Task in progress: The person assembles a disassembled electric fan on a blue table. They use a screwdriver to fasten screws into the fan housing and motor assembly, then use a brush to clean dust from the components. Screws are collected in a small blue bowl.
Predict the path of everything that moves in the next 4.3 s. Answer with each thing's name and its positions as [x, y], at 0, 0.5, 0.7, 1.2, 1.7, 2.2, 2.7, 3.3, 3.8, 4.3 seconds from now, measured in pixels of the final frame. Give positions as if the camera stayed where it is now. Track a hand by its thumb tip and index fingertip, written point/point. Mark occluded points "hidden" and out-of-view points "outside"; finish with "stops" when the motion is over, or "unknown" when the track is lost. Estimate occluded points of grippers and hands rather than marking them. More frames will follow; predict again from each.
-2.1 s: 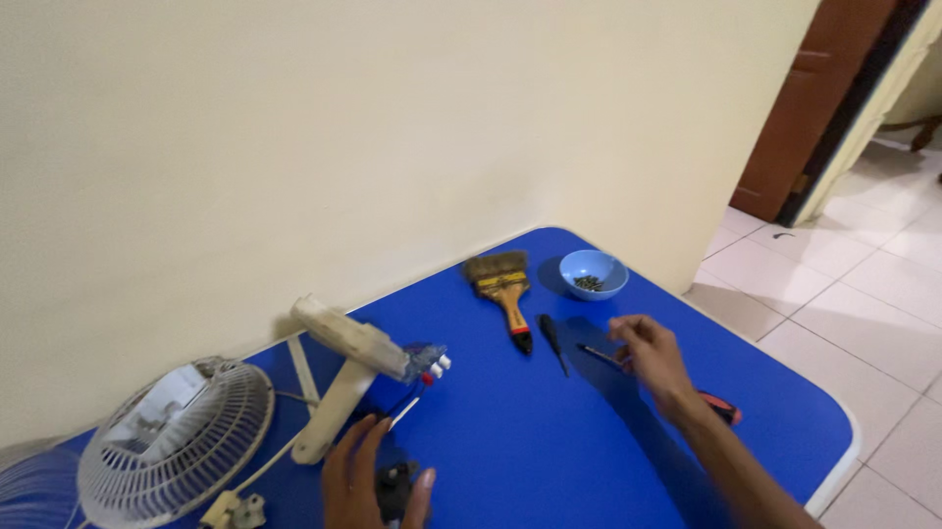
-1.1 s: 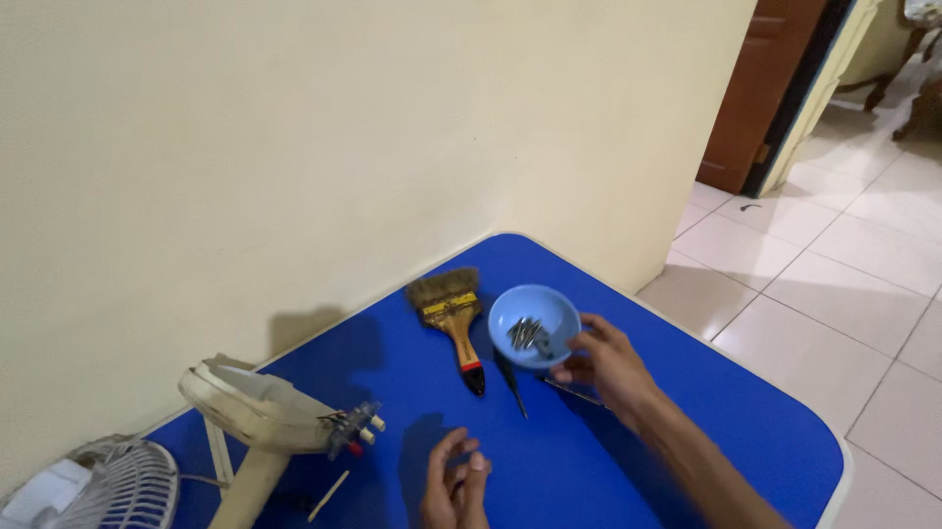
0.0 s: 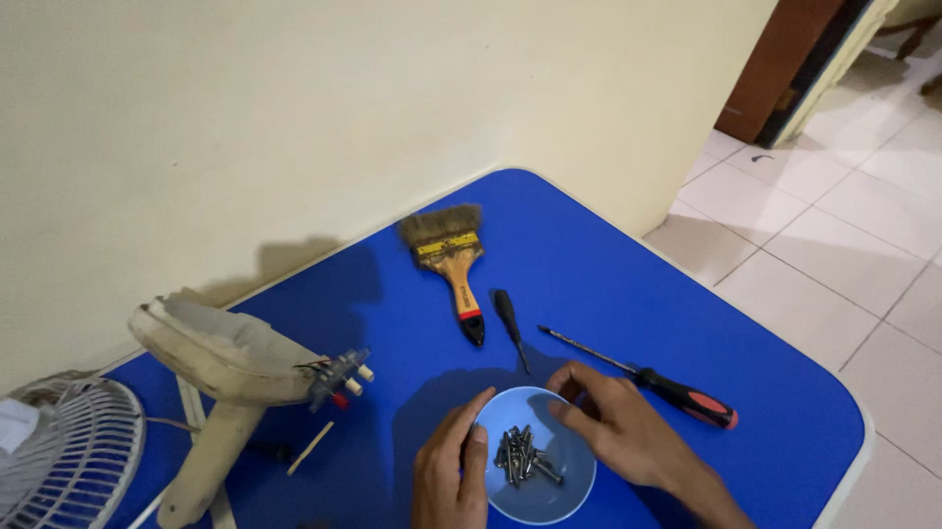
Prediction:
left hand: [474, 427]/[487, 394] [472, 416]/[491, 399] [470, 417]/[491, 401] [469, 417]/[487, 399] [474, 418]/[482, 397] [475, 416]/[482, 396] [453, 424]/[456, 395] outside outside outside
right hand: [555, 410]/[557, 401] [546, 436]/[535, 409] [546, 459]/[529, 451] [531, 451]/[522, 446] [517, 442]/[510, 431] [529, 469]/[523, 460] [513, 459]/[508, 449] outside outside outside

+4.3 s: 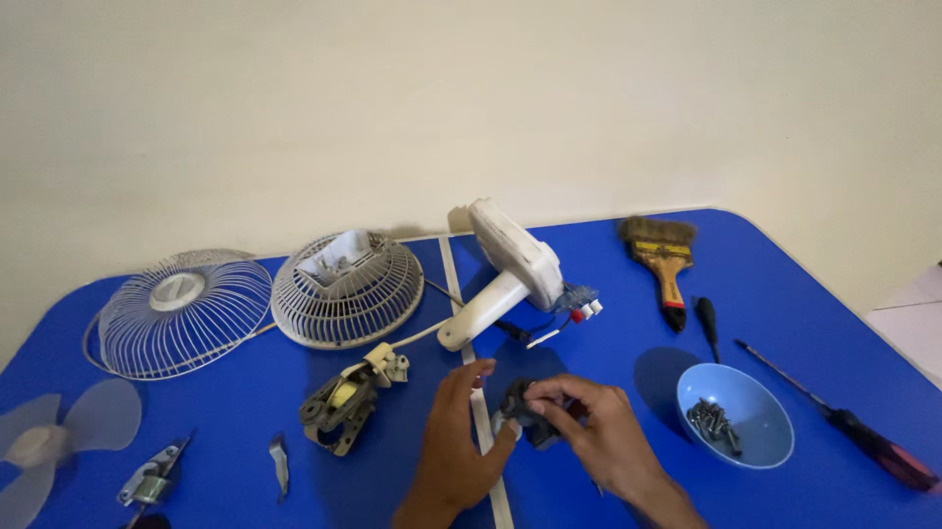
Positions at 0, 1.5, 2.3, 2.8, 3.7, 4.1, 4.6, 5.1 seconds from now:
dark plastic fan gearbox: [527, 411] [522, 411] [514, 403] [515, 403] [503, 406] [509, 413] [520, 421] [519, 419]
small metal screw: hidden hidden [579, 465] [579, 465] [594, 475] [564, 415] [525, 383] [522, 388]
left hand: [510, 427]/[488, 364] [519, 424]/[499, 364] [519, 424]/[496, 366] [514, 431]/[499, 363] [508, 423]/[491, 361] [508, 436]/[498, 374] [509, 442]/[504, 388] [519, 434]/[506, 391]
right hand: [538, 408]/[532, 392] [531, 413]/[523, 398] [535, 421]/[529, 404] [530, 426]/[537, 412] [614, 498]/[597, 463] [575, 431]/[576, 422] [535, 397]/[536, 380] [534, 402]/[535, 387]

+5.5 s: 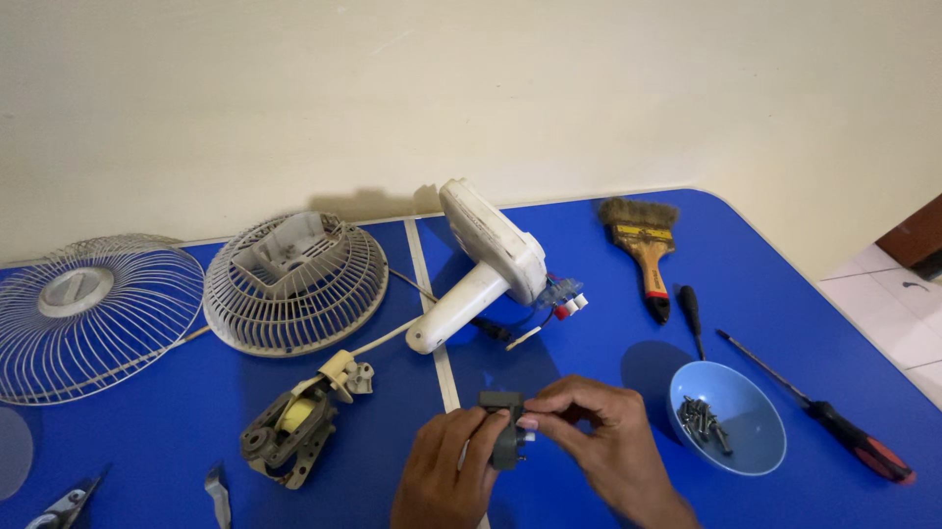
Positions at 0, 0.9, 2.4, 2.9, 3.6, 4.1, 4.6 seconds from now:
dark plastic fan gearbox: [503, 429] [500, 423] [500, 426] [552, 427] [533, 422] [453, 425] [449, 422]
long screwdriver with black and red handle: [818, 410] [818, 410] [818, 410] [840, 411] [765, 465] [600, 474] [584, 462]
left hand: [503, 448]/[501, 414] [492, 440]/[494, 409] [497, 456]/[492, 404] [553, 457]/[546, 392] [527, 448]/[530, 396] [440, 452]/[441, 400] [428, 449]/[439, 398]
right hand: [528, 422]/[529, 410] [528, 421]/[524, 410] [840, 398]/[827, 398] [830, 426]/[845, 398] [770, 502]/[764, 453] [606, 504]/[606, 466] [590, 491]/[591, 456]

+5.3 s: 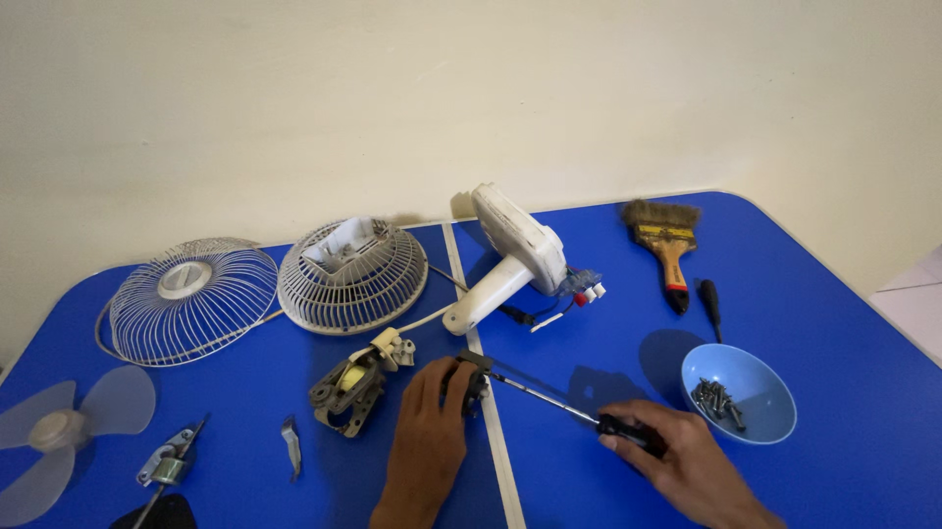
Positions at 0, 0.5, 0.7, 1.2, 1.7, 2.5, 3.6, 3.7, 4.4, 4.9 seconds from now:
dark plastic fan gearbox: [474, 382] [468, 380] [468, 379] [465, 379] [462, 379] [460, 378] [455, 376] [454, 375] [456, 371] [462, 378]
long screwdriver with black and red handle: [595, 422] [596, 408] [594, 405] [588, 405] [586, 404] [578, 408] [574, 398] [573, 397] [574, 397] [583, 392]
left hand: [456, 407]/[466, 363] [458, 406]/[461, 360] [452, 403]/[459, 359] [449, 407]/[456, 358] [451, 405]/[454, 356] [450, 404]/[450, 354] [451, 406]/[448, 358] [451, 407]/[448, 358] [451, 403]/[448, 356] [455, 402]/[446, 350]
right hand: [600, 443]/[598, 414] [615, 433]/[628, 415] [606, 418]/[615, 407] [608, 425]/[613, 407] [604, 425]/[610, 406] [592, 433]/[609, 411] [586, 418]/[599, 398] [588, 412]/[595, 390] [586, 420]/[603, 390] [592, 423]/[613, 392]

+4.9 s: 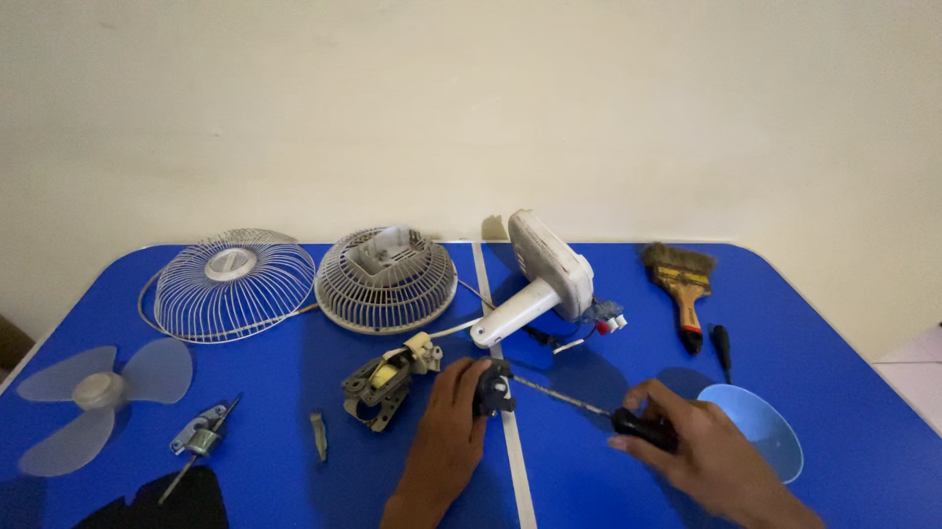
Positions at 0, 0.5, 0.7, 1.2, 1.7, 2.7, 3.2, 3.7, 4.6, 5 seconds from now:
long screwdriver with black and red handle: [608, 416] [610, 437] [609, 437] [608, 437] [624, 431] [615, 439] [613, 446] [612, 441] [607, 436] [605, 435]
left hand: [484, 411]/[481, 360] [486, 413]/[477, 357] [486, 412]/[479, 356] [485, 411]/[480, 355] [497, 423]/[481, 368] [497, 430]/[490, 376] [494, 427]/[488, 374] [493, 427]/[490, 373] [493, 422]/[487, 368] [490, 418]/[484, 365]
right hand: [616, 446]/[638, 419] [616, 464]/[626, 434] [618, 462]/[629, 437] [618, 464]/[629, 440] [634, 458]/[640, 432] [633, 449]/[633, 441] [626, 453]/[638, 456] [623, 455]/[626, 447] [617, 460]/[633, 440] [616, 459]/[629, 439]

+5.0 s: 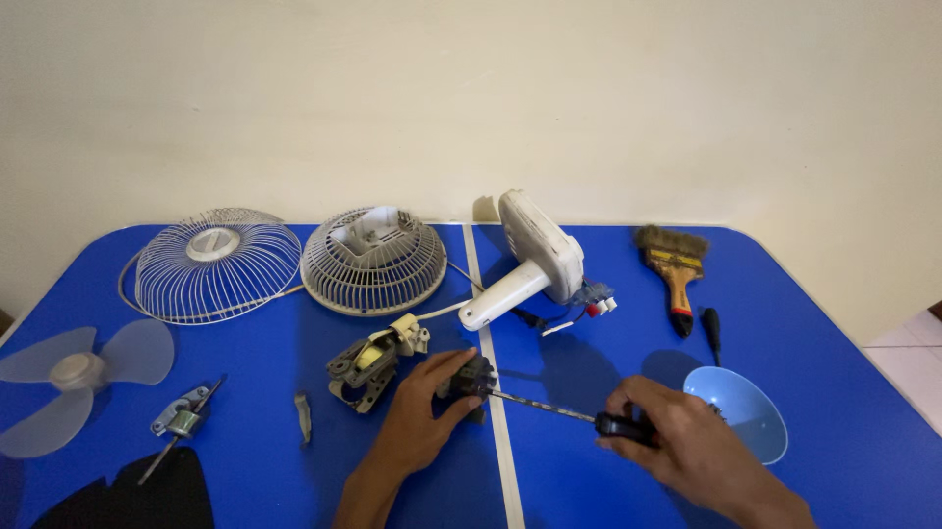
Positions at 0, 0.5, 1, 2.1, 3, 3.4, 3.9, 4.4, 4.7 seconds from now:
dark plastic fan gearbox: [468, 382] [468, 384] [471, 393] [486, 403] [436, 409] [441, 409] [414, 403] [402, 378] [399, 393]
long screwdriver with black and red handle: [593, 419] [589, 421] [580, 411] [597, 399] [606, 400] stops
wide paintbrush with wooden handle: [674, 267] [674, 267] [674, 267] [674, 267] [683, 266] [670, 267] [699, 236] [534, 359] [496, 383]
left hand: [478, 403]/[472, 350] [477, 403]/[466, 351] [478, 410]/[464, 358] [481, 430]/[479, 374] [413, 373]/[455, 376] [428, 379]/[461, 375] [405, 366]/[435, 365] [386, 347]/[408, 335] [385, 353]/[408, 340]
right hand: [603, 442]/[617, 422] [599, 432]/[596, 429] [591, 436]/[600, 401] [593, 432]/[607, 395] [653, 297]/[677, 275] [669, 295]/[684, 279] [716, 264]/[705, 249] [612, 407]/[600, 386] [566, 431]/[544, 392]

